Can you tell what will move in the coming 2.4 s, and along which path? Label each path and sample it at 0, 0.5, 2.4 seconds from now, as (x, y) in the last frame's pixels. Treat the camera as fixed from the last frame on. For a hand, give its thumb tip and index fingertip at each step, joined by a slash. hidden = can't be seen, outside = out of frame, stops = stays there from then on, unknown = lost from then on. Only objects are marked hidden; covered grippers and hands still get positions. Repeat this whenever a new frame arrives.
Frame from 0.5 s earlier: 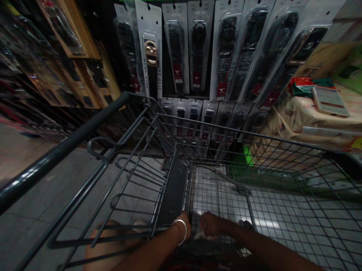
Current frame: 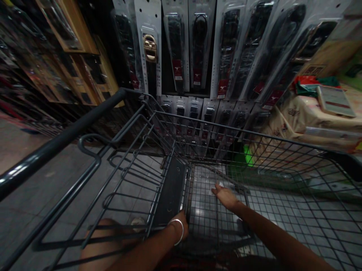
small white wipe: (219, 186) (227, 192) (227, 186)
right hand: (216, 193)/(213, 194) (227, 194)/(226, 195) (229, 191)/(225, 195)

